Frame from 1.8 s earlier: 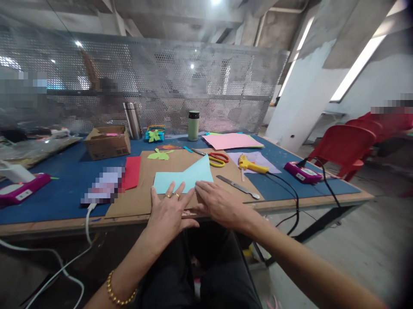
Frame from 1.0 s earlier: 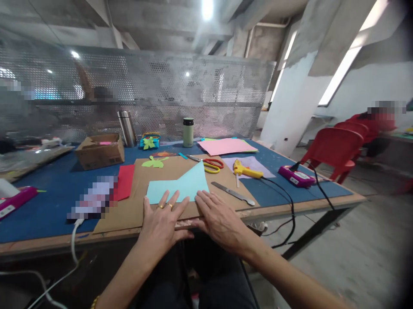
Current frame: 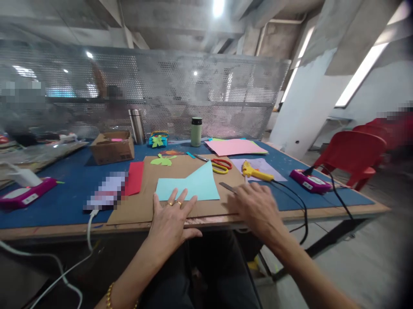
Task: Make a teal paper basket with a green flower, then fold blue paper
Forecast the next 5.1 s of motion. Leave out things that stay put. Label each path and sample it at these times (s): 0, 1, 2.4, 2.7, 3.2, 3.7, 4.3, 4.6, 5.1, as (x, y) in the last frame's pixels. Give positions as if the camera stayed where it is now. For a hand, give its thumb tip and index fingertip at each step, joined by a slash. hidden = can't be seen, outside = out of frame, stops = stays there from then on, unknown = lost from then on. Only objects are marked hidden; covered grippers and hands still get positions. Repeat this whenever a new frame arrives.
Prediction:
flat metal knife: (230, 188) (238, 176) (229, 199) (227, 199) (226, 200) (221, 201) (218, 199) (218, 200) (215, 200)
right hand: (231, 196)/(236, 200) (248, 186)/(250, 193) (243, 201)/(224, 195) (241, 201)/(223, 195) (232, 198)/(220, 198) (230, 196)/(225, 199) (223, 193)/(219, 197) (224, 194)/(220, 199) (221, 194)/(217, 200)

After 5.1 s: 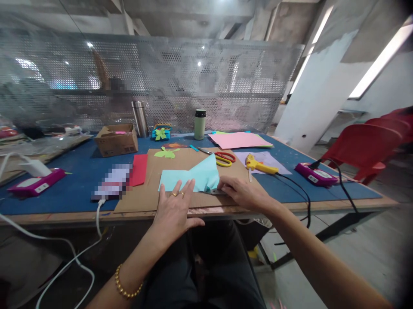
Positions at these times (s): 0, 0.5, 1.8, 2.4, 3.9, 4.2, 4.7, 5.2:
flat metal knife: (218, 192) (215, 192) (208, 191) (202, 191) (198, 190) (197, 192) (196, 192) (193, 193)
right hand: (224, 187)/(219, 192) (221, 187)/(216, 191) (215, 193)/(208, 195) (209, 192)/(203, 194) (200, 192)/(201, 198) (201, 199)/(205, 205) (200, 199)/(205, 206) (197, 195)/(199, 203)

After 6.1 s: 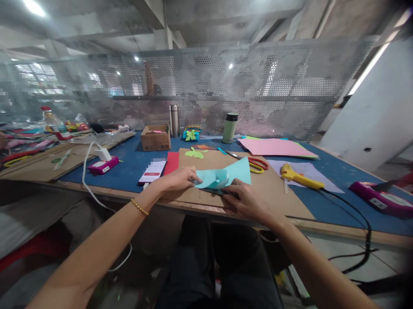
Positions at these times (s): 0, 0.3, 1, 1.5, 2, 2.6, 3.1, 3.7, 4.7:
flat metal knife: (219, 192) (222, 192) (211, 192) (210, 193) (210, 193) (208, 192) (207, 191) (206, 192) (258, 186)
left hand: (194, 184)/(202, 186) (190, 183)/(203, 183) (186, 183)/(202, 185) (185, 183)/(202, 184) (186, 183)/(202, 184) (187, 182)/(201, 184) (186, 183)/(201, 183) (187, 181)/(201, 184) (193, 183)/(201, 184)
right hand: (226, 194)/(222, 198) (229, 194)/(227, 198) (217, 195)/(217, 201) (217, 195)/(213, 198) (217, 195)/(215, 203) (216, 193)/(211, 196) (215, 193)/(210, 194) (215, 194)/(208, 193) (267, 194)/(266, 197)

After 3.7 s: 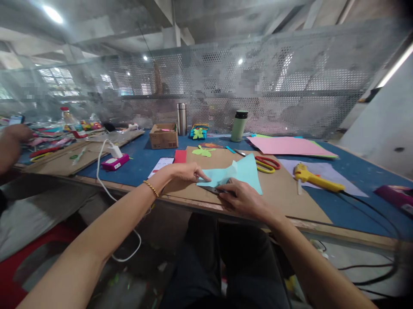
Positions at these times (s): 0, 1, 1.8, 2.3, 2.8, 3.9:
small light blue paper strip: hidden hidden (202, 171) (197, 176) (198, 178) (199, 150)
flat metal knife: (214, 191) (268, 187) hidden hidden hidden hidden
left hand: (194, 180)/(208, 182) (200, 181)/(208, 182) (224, 181)/(225, 178) (219, 181)/(217, 185) (231, 192)/(228, 173) (200, 138)/(197, 137)
right hand: (222, 193)/(216, 192) (278, 195)/(277, 198) (258, 178)/(247, 173) (258, 181)/(251, 167) (262, 183)/(249, 174) (262, 186)/(251, 174)

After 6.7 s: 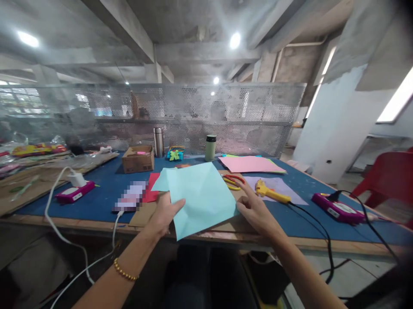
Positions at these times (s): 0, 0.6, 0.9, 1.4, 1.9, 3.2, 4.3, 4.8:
large light blue paper sheet: (201, 198) (203, 206) (204, 206) (202, 200) (200, 199) (200, 192) (201, 196) (202, 203)
left hand: (187, 198)/(184, 189) (192, 239)/(200, 219) (183, 225)/(193, 222) (181, 200)/(174, 208) (180, 201)/(179, 199) (178, 187)/(177, 190) (179, 189)/(176, 185) (179, 196)/(175, 184)

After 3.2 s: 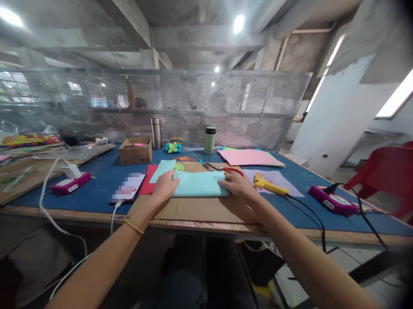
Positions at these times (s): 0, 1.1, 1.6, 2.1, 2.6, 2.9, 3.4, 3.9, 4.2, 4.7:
large light blue paper sheet: (199, 185) (200, 188) (201, 195) stops
left hand: (177, 179)/(176, 182) (178, 182)/(175, 177) (178, 188)/(174, 176) (174, 189)/(175, 181) (175, 189)/(176, 192) (174, 191)/(177, 192) (177, 192)/(178, 193) (179, 193)/(179, 191) (177, 192)/(178, 195) (174, 193)/(176, 192)
right hand: (219, 182)/(225, 187) (220, 188)/(224, 184) (223, 194)/(227, 191) (221, 193)/(226, 191) (220, 192)/(221, 193) (221, 192)/(223, 198) (221, 192)/(223, 197) (221, 192)/(223, 197) (222, 192)/(224, 196) (222, 191)/(223, 192)

